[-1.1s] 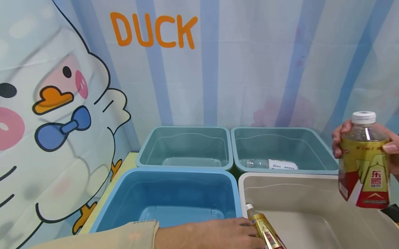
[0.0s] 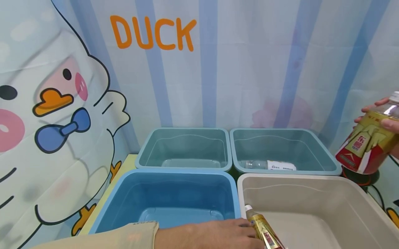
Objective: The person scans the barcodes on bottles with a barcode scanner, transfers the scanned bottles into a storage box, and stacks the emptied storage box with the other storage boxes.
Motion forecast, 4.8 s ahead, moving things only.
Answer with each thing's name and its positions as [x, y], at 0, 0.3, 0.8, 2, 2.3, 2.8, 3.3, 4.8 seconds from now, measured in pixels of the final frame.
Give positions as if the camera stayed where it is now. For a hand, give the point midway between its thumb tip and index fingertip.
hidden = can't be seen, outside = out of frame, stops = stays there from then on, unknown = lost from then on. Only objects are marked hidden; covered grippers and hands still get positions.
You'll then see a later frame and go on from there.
gold and red labeled drink bottle: [371, 138] [374, 135] [374, 142] [368, 160] [369, 160] [372, 148] [354, 130] [215, 141]
right hand: [357, 113] [360, 111] [355, 119] [348, 139] [349, 139] [363, 122] [336, 106] [195, 138]

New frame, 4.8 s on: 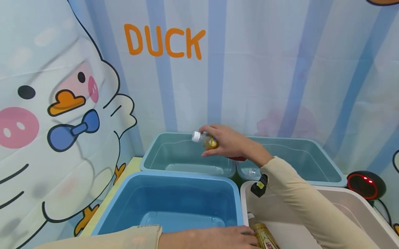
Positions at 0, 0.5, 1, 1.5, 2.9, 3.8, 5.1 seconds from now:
gold and red labeled drink bottle: [219, 147] [204, 153] [190, 169] stops
gold and red labeled drink bottle: [267, 240] [267, 240] [267, 240] [267, 240] [267, 240] [266, 240] [282, 226]
right hand: [200, 143] [187, 152] [190, 153] [208, 156] [256, 218] [251, 226] [259, 206]

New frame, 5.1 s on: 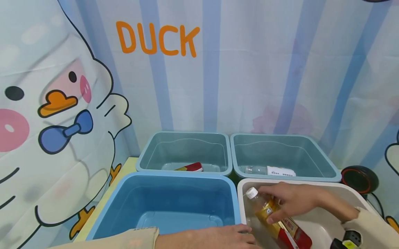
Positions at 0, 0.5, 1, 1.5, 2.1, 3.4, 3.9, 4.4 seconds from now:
gold and red labeled drink bottle: [279, 221] [289, 203] [307, 176] [330, 161] [357, 144] [374, 150] [372, 156] [368, 170]
right hand: [256, 202] [266, 182] [288, 157] [312, 143] [343, 119] [372, 130] [361, 135] [352, 148]

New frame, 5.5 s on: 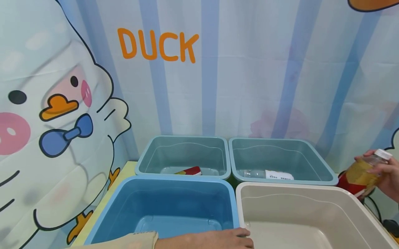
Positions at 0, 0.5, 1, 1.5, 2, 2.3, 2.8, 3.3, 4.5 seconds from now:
gold and red labeled drink bottle: [363, 174] [365, 167] [355, 145] [313, 131] [270, 134] [247, 138] [213, 148] [200, 155] [180, 169]
right hand: [350, 157] [350, 147] [349, 125] [304, 114] [254, 119] [228, 128] [195, 145] [184, 155] unknown

